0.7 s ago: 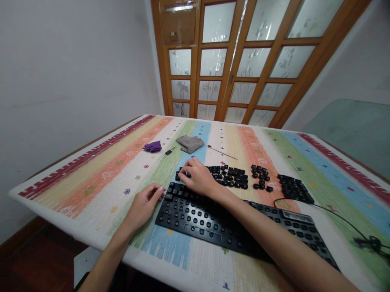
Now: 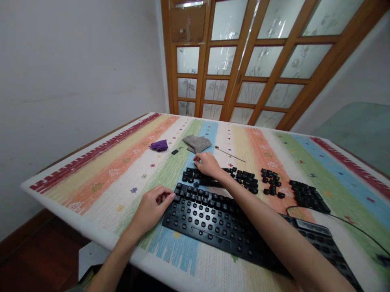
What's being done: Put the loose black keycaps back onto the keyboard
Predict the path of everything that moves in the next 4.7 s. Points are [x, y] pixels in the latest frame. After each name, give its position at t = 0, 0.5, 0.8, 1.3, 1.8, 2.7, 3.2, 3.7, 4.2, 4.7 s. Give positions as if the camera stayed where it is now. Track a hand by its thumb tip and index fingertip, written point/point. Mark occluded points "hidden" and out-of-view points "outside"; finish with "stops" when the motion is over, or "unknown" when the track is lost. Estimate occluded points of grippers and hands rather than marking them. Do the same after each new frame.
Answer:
black keycap: [197, 159] [185, 189] [182, 198] [182, 200] [182, 201] [179, 198] hidden hidden hidden hidden
black keycap: hidden hidden hidden hidden hidden hidden hidden [201, 164] [187, 186] [188, 201]
left hand: [175, 195]/[174, 198] [178, 199]/[177, 192] [180, 205]/[183, 198] [179, 203]/[184, 199] [179, 202]/[184, 200] [177, 203]/[182, 201] [177, 203]/[185, 199] [178, 203]/[185, 200] [181, 203]/[185, 194] [184, 205]/[187, 201]
right hand: [196, 162]/[194, 162] [188, 189]/[183, 190] [186, 198]/[180, 199] [184, 205]/[182, 202] [184, 203]/[185, 205] [176, 206]/[183, 206] [194, 176]/[195, 180] [201, 164]/[200, 167] [188, 186]/[188, 187] [189, 205]/[190, 205]

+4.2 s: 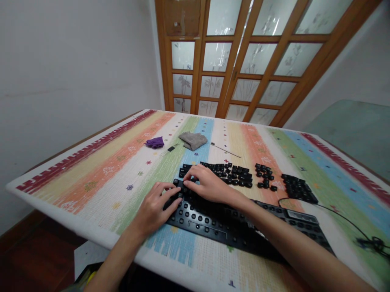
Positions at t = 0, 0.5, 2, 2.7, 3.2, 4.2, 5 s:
black keycap: [184, 182] [187, 198] [188, 197] [188, 197] [190, 196] hidden hidden
left hand: [178, 198]/[182, 190] [181, 200]/[184, 196] [182, 200]/[186, 195] [182, 199]/[187, 195] [183, 200]/[188, 198] stops
right hand: [185, 182]/[185, 183] [186, 200]/[187, 201] [187, 199]/[190, 201] [187, 199]/[188, 201] [188, 200]/[189, 202] [187, 208]/[189, 208] [193, 185]/[193, 190]

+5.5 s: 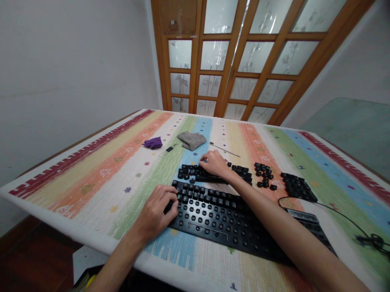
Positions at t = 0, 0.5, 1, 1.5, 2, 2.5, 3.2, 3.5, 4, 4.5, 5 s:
black keycap: [203, 159] [197, 164] [195, 185] [193, 193] [193, 200] [192, 199] [193, 201] [192, 201] [196, 195] stops
left hand: [176, 199]/[177, 204] [172, 198]/[179, 201] [177, 195]/[171, 179] [194, 202]/[194, 190] [190, 202]/[193, 198] [191, 201]/[195, 200] [190, 204]/[196, 206] [190, 206]/[196, 207] [189, 205]/[195, 203] [189, 206]/[197, 205] [189, 205]/[197, 200]
right hand: [201, 162]/[201, 163] [196, 165]/[196, 167] [195, 187]/[195, 187] [191, 196]/[193, 197] [196, 203]/[194, 202] [194, 203]/[193, 203] [192, 211]/[195, 210] [191, 211]/[193, 210] [203, 177]/[202, 180] [206, 161]/[205, 163] [202, 157]/[202, 160]

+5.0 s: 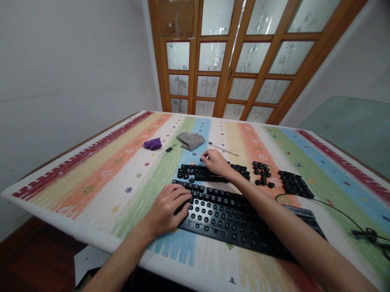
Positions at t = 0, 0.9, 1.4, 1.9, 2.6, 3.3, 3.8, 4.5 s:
black keycap: [204, 157] [195, 192] [196, 200] stops
right hand: [201, 157]/[201, 160] [196, 193]/[194, 196] [199, 203]/[193, 199] [198, 203]/[197, 205] [197, 204]/[200, 207] [198, 203]/[199, 204] [198, 203]/[199, 205] [198, 206]/[200, 209]

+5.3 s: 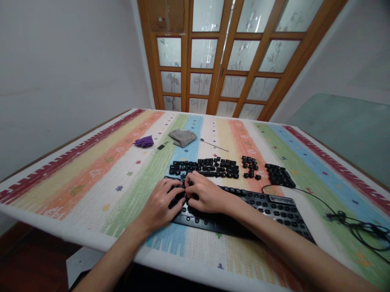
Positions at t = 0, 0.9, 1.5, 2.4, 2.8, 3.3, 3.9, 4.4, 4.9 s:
black keycap: hidden [199, 156] [193, 187] [194, 196] [194, 195] [194, 195] stops
left hand: [182, 197]/[187, 192] [185, 205]/[190, 199] [184, 200]/[188, 194] [190, 200]/[194, 194] [189, 199]/[192, 197] [190, 199]/[194, 197] [183, 194]/[188, 192] [180, 194]/[185, 191] [184, 199]/[190, 197]
right hand: [188, 200]/[189, 202] [198, 158]/[198, 159] [194, 189]/[193, 190] [196, 200]/[195, 196] [196, 199]/[197, 199] [195, 198]/[196, 198] [194, 197]/[195, 201] [194, 198]/[196, 202] [187, 208]/[192, 208]

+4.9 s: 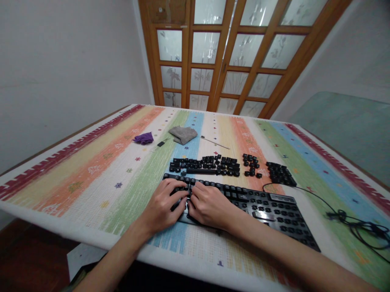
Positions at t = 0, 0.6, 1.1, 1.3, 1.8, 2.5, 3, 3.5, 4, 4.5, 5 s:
black keycap: hidden [206, 157] [204, 153] [204, 155] [200, 192] [201, 192] [202, 191] [201, 191] [200, 191] [200, 191] hidden
left hand: [185, 197]/[191, 195] [192, 211]/[200, 194] [193, 213]/[198, 194] [193, 213]/[200, 194] [193, 204]/[198, 183] [193, 188]/[203, 171] [194, 189]/[202, 185] [194, 192]/[201, 187] stops
right hand: [187, 207]/[192, 206] [207, 156]/[205, 157] [203, 153]/[203, 156] [204, 155]/[203, 158] [201, 195]/[199, 196] [200, 198]/[202, 198] [199, 198]/[203, 199] [202, 197]/[203, 199] [200, 199]/[202, 202] [202, 200]/[203, 203] [190, 208]/[195, 205]

